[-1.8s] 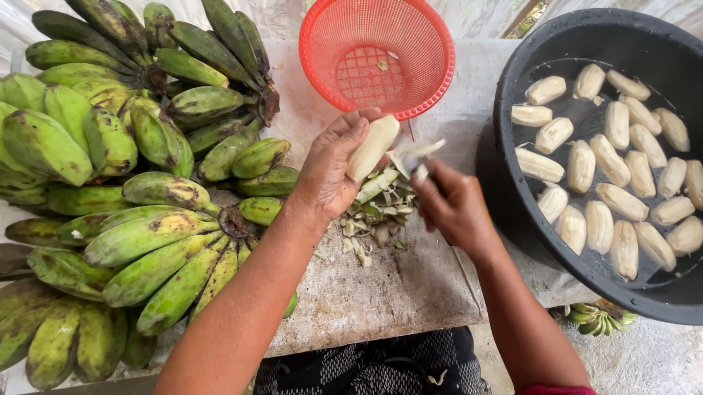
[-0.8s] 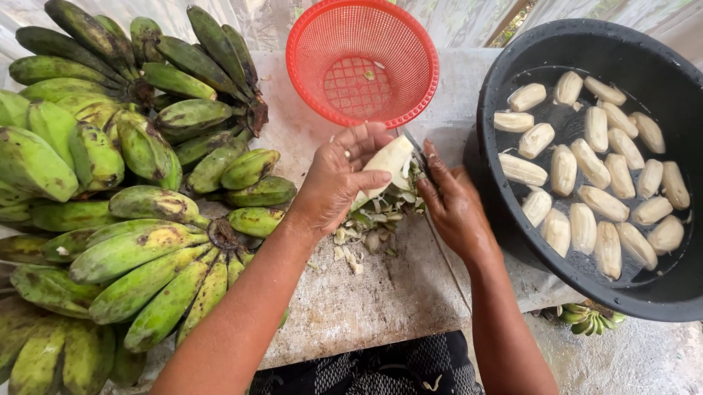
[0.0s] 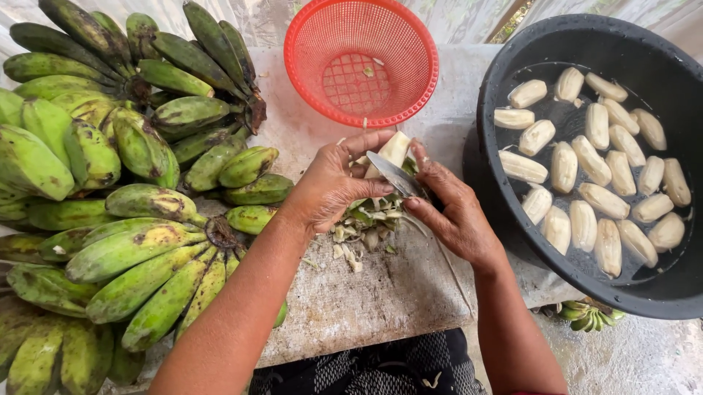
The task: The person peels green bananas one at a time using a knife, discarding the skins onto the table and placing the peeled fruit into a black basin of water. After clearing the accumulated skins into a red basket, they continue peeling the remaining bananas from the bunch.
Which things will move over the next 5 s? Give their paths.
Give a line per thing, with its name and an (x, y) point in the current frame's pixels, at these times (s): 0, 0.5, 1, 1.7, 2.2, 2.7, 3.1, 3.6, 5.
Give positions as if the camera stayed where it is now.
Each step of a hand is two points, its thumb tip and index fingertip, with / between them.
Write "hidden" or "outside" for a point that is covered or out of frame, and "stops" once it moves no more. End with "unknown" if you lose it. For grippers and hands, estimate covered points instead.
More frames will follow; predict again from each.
steel kitchen knife: (400, 179) (418, 140) (412, 163) (399, 175) (398, 181) (428, 172) (422, 177) (492, 203) (433, 177)
peeled pale banana: (388, 157) (395, 172) (387, 173) (382, 161) (378, 157) (379, 155) (378, 156) (563, 134) hidden
single green banana: (247, 166) (247, 166) (247, 166) (247, 166) (247, 166) (247, 166) (247, 166) (247, 166) (371, 155)
left hand: (390, 188)/(396, 136) (394, 196)/(403, 143) (391, 196)/(401, 146) (394, 189)/(386, 127) (399, 173)/(375, 109) (395, 167)/(371, 106) (386, 163)/(366, 96) (385, 170)/(381, 116) (372, 143)/(375, 122)
right hand: (404, 202)/(416, 148) (428, 167)/(431, 130) (412, 187)/(419, 144) (401, 202)/(420, 149) (397, 203)/(420, 146) (436, 179)/(415, 145) (435, 176)/(409, 147) (539, 159)/(495, 125) (441, 165)/(409, 142)

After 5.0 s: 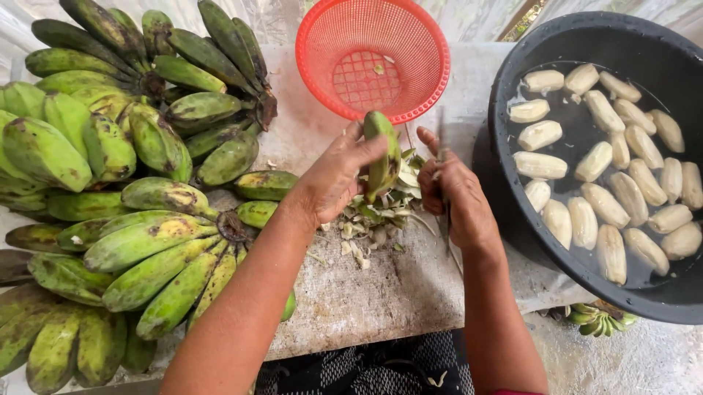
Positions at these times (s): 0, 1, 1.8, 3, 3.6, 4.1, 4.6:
steel kitchen knife: (444, 176) (395, 176) (440, 175) (363, 174) (381, 167) (429, 172) (442, 205)
single green banana: (381, 154) (390, 165) (410, 169) (371, 143) (388, 144) (386, 155) (391, 183)
left hand: (383, 140)/(386, 120) (366, 179)/(378, 144) (409, 189)/(413, 149) (335, 121)/(371, 129) (359, 133)/(385, 132) (382, 143)/(395, 139) (400, 180)/(407, 148)
right hand: (452, 164)/(420, 140) (399, 196)/(397, 157) (467, 161)/(448, 173) (359, 197)/(392, 132) (382, 182)/(399, 142) (448, 175)/(427, 161) (466, 210)/(429, 196)

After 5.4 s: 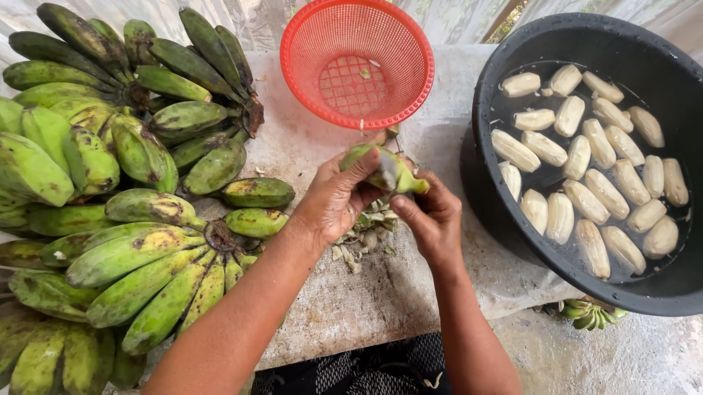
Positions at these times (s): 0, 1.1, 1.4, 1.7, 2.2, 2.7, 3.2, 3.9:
steel kitchen knife: (402, 194) (424, 187) (427, 219) (379, 194) (383, 166) (376, 201) (379, 189) (379, 178)
single green banana: (381, 169) (376, 163) (369, 154) (365, 156) (366, 165) (361, 160) (360, 161) (365, 160)
left hand: (367, 152)/(383, 140) (386, 170)/(370, 129) (347, 128)/(372, 132) (341, 130)/(369, 133) (343, 136)/(369, 137) (334, 131)/(365, 133) (331, 133)/(359, 135) (345, 143)/(370, 138)
right hand: (392, 204)/(403, 167) (434, 168)/(420, 187) (415, 188)/(410, 161) (379, 215)/(383, 160) (388, 186)/(386, 166) (379, 221)/(380, 186) (379, 195)/(378, 167) (378, 193)/(376, 143)

